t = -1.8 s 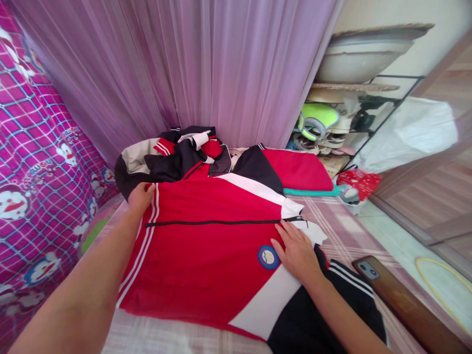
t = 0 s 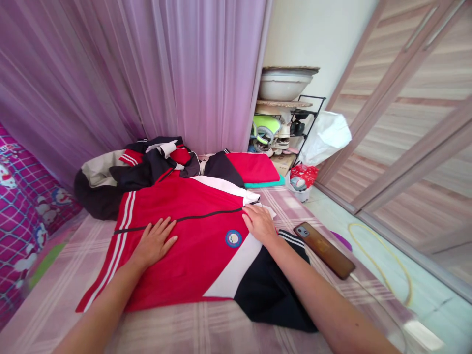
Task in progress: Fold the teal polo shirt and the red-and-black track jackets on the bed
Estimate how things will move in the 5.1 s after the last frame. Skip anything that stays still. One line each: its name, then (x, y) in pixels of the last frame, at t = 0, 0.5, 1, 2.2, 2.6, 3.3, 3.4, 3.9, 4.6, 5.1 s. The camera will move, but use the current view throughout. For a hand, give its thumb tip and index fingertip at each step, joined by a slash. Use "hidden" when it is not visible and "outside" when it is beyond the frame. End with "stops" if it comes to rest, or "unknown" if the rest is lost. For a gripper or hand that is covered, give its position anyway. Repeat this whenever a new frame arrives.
left hand: (175, 235)/(176, 221) (175, 236)/(175, 222) (175, 234)/(176, 221) (113, 319)/(119, 309) (156, 296)/(161, 277) (164, 297)/(165, 275) (164, 300)/(164, 274) (113, 309)/(117, 293) (109, 257)/(99, 248) (100, 261)/(98, 257)
right hand: (246, 212)/(242, 206) (257, 188)/(258, 187) (249, 217)/(245, 206) unknown

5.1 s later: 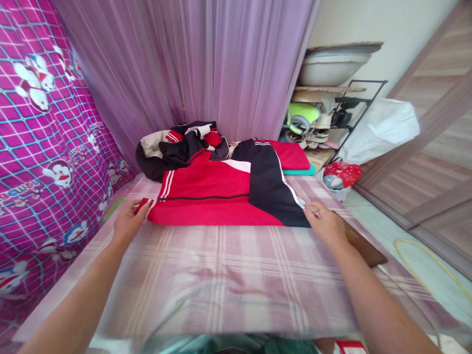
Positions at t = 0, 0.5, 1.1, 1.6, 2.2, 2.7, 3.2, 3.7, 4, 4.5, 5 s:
left hand: (150, 205)/(148, 204) (154, 208)/(150, 212) (148, 214)/(146, 217) (149, 215)/(146, 217) unknown
right hand: (303, 210)/(302, 206) (278, 209)/(274, 199) (280, 188)/(281, 182) (271, 168)/(280, 163) (251, 147)/(250, 144) (290, 197)/(293, 200) (305, 220)/(305, 212) (258, 223)/(257, 211) (260, 223)/(260, 211) unknown

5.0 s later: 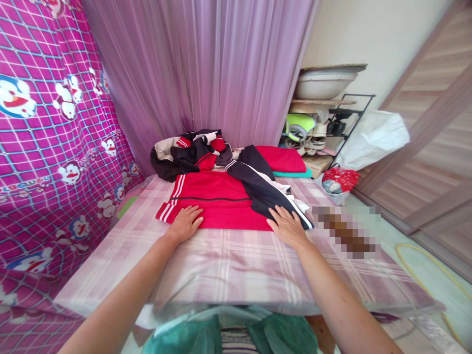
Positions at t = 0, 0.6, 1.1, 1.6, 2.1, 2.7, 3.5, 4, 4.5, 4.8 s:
left hand: (202, 219)/(203, 211) (201, 218)/(202, 209) (180, 215)/(179, 204) (184, 216)/(184, 207) (185, 217)/(182, 205) (185, 217)/(182, 205) (166, 212)/(164, 214) (165, 213)/(162, 217) (159, 215)/(159, 218) (162, 214)/(163, 208)
right hand: (270, 220)/(270, 210) (264, 218)/(263, 208) (280, 218)/(279, 210) (281, 218)/(279, 210) (285, 217)/(281, 211) (259, 223)/(257, 213) (232, 225)/(231, 214) stops

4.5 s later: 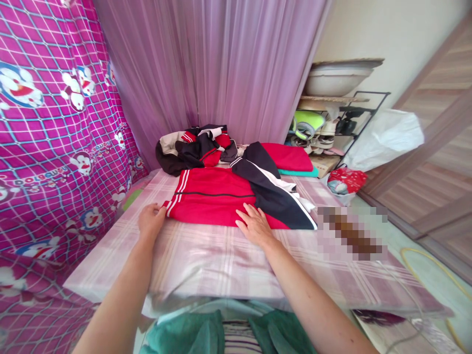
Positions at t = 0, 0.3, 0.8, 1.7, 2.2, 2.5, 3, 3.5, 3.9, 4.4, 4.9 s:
left hand: (163, 208)/(163, 211) (166, 207)/(166, 201) (198, 217)/(198, 207) (196, 216)/(198, 208) (197, 216)/(198, 208) (197, 217)/(198, 209) (198, 203)/(195, 206) (240, 168)/(242, 165) (246, 164)/(248, 164) (223, 158)/(220, 161) (197, 198)/(201, 200)
right hand: (237, 221)/(236, 211) (239, 220)/(237, 211) (234, 224)/(234, 211) (285, 213)/(281, 206) (301, 208)/(301, 209) (303, 205)/(301, 201) (291, 207)/(292, 214) (291, 208)/(290, 216) (292, 206)/(292, 215) (294, 210)/(293, 207) (300, 215)/(292, 211)

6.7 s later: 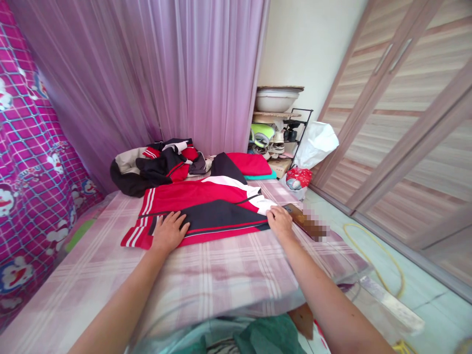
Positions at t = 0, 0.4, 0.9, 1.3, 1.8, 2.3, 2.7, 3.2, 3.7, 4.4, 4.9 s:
red, white and black track jacket: (204, 207) (204, 208) (206, 208) (206, 208) (206, 208) (206, 208) (206, 208) (206, 208) (206, 208) (208, 216) (207, 217)
left hand: (188, 224)/(187, 216) (188, 224)/(187, 217) (189, 225)/(189, 220) (191, 227)/(191, 219) (185, 225)/(182, 216) (150, 227)/(149, 222) (179, 221)/(178, 214) (180, 226)/(180, 219) (178, 210)/(176, 209) (174, 199)/(170, 194) (174, 200)/(168, 194)
right hand: (267, 212)/(265, 212) (267, 214)/(266, 217) (268, 215)/(266, 214) (211, 213)/(209, 205) (239, 217)/(239, 208) (246, 216)/(245, 210) (247, 217)/(245, 211) (250, 215)/(247, 212) (247, 200)/(243, 202) (210, 181)/(209, 181) (212, 177)/(211, 179)

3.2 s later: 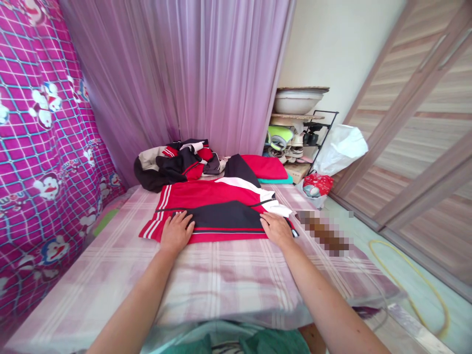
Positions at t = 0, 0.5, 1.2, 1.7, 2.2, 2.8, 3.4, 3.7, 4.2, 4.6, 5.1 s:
left hand: (193, 223)/(192, 216) (192, 206)/(189, 205) (188, 196)/(184, 191) stops
right hand: (263, 219)/(259, 215) (260, 203)/(256, 204) (224, 181)/(222, 180) (225, 177)/(224, 179) (224, 172)/(224, 174) (219, 179)/(219, 181) (216, 177)/(218, 180) (219, 177)/(220, 178) (223, 196)/(219, 191) (238, 190)/(235, 187) (250, 186)/(247, 187)

